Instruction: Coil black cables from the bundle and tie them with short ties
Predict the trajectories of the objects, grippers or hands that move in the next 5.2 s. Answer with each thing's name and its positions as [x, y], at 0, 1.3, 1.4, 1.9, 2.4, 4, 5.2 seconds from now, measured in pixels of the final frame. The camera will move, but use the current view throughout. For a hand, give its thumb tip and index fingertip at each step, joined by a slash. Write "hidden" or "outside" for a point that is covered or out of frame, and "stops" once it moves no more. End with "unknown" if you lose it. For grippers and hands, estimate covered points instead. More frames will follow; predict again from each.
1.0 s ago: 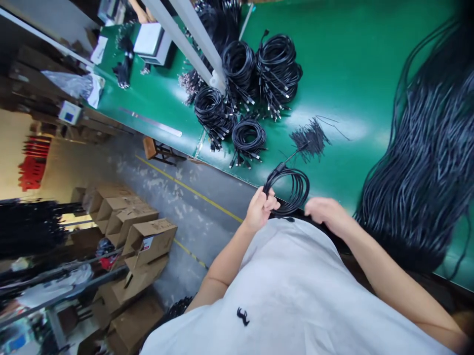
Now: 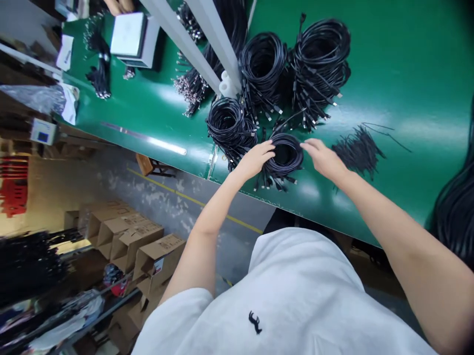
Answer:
black cable: hidden hidden [407, 266] [414, 260] [395, 265] [393, 351] outside
left hand: [273, 155]/[279, 157] [366, 287]/[371, 284] [377, 299]/[381, 290] [372, 319]/[371, 306] [355, 329]/[355, 316] [323, 330]/[326, 330] outside
right hand: [314, 154]/[302, 144] [387, 261]/[382, 262] [405, 276]/[396, 276] [419, 263]/[419, 263] [382, 275]/[383, 269] outside outside/[347, 352]

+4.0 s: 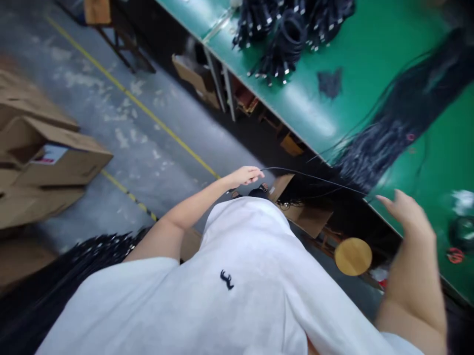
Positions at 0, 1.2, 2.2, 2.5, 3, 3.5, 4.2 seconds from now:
black cable: [307, 176] [269, 191] [232, 130] [277, 178] [266, 174] [237, 154] [278, 189]
left hand: [263, 172]/[264, 176] [270, 182]/[271, 191] [199, 119]/[211, 117] [277, 176]/[276, 181] [253, 156]/[264, 160] [242, 139]/[248, 141] [277, 176]/[277, 183]
right hand: [363, 176]/[371, 169] [278, 172]/[278, 175] [323, 196]/[318, 191] [298, 177]/[287, 179] [317, 171]/[308, 174] [307, 212]/[300, 213] [311, 171]/[300, 174]

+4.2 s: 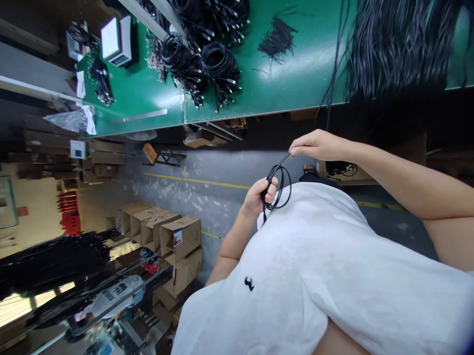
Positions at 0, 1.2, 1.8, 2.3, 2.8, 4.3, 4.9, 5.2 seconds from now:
black cable: [278, 186] [220, 191] [263, 187] [247, 184] [228, 184] [270, 187] [259, 200] [258, 184]
left hand: [270, 177]/[273, 183] [198, 189]/[196, 179] [244, 180]/[252, 182] [257, 179]/[264, 178] [210, 180]/[213, 172] [275, 194]/[283, 194] [255, 202]/[259, 201] [241, 173]/[247, 182]
right hand: [292, 153]/[291, 158] [329, 166]/[328, 167] [289, 138]/[291, 144] [287, 193]/[288, 194] [332, 163]/[332, 168] [281, 180]/[282, 178] [262, 188]/[260, 187] [261, 178]/[254, 173]

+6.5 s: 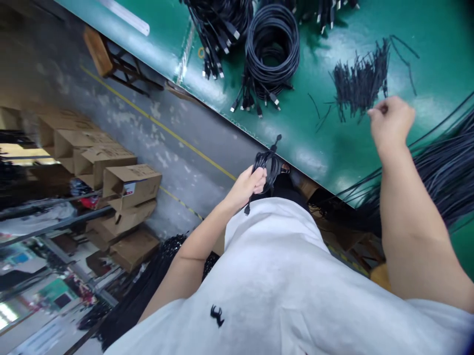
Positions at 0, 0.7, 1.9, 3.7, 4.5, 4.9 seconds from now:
black cable: [266, 171] [246, 199] [231, 231] [248, 196] [267, 194] [284, 186]
short black twist tie: [374, 108] [250, 190] hidden hidden hidden hidden
left hand: [265, 166]/[263, 177] [247, 191]/[249, 192] [251, 212]/[249, 210] [259, 191]/[265, 189] [264, 173]/[264, 182] [265, 168]/[269, 176]
right hand: [368, 107]/[372, 112] [253, 195]/[254, 192] [250, 208]/[254, 204] unknown

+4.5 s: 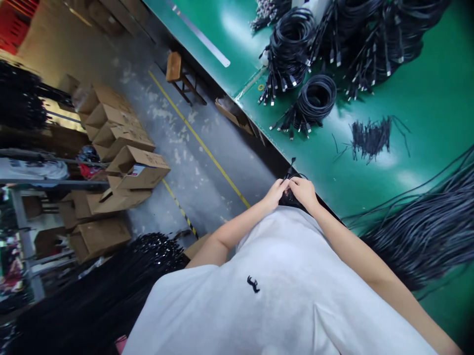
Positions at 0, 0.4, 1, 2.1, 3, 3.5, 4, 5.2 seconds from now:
black cable: [290, 193] [314, 181] [357, 121] [324, 90] [324, 94] stops
black cable: hidden hidden hidden hidden [338, 227] [313, 273] [279, 230] [237, 231]
left hand: [290, 178]/[287, 186] [299, 167]/[300, 176] [340, 116]/[343, 117] [301, 107]/[308, 101] [304, 241]/[312, 236] [310, 274]/[305, 275] [252, 233]/[255, 232] [203, 203]/[210, 204]
right hand: [291, 183]/[289, 190] [318, 175]/[319, 173] [356, 134]/[354, 140] [322, 126]/[321, 113] [330, 235]/[326, 238] unknown

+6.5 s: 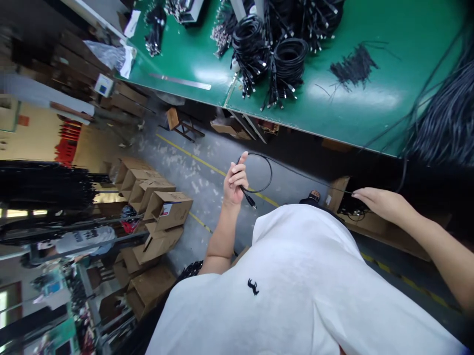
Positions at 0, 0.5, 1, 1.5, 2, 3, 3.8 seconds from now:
black cable: [256, 173] [281, 179] [263, 176] [288, 197] [262, 180] [291, 171] [280, 170]
left hand: [232, 164]/[233, 153] [261, 161]/[270, 164] [247, 170]/[255, 162] [282, 190]/[290, 190] [246, 171]/[249, 162] [280, 158]/[289, 159] [281, 160]/[285, 166]
right hand: [357, 194]/[354, 196] [329, 212]/[334, 218] [386, 183]/[376, 178] [309, 173]/[301, 173] [359, 188]/[354, 189] [375, 143]/[373, 148] [303, 188]/[303, 193]

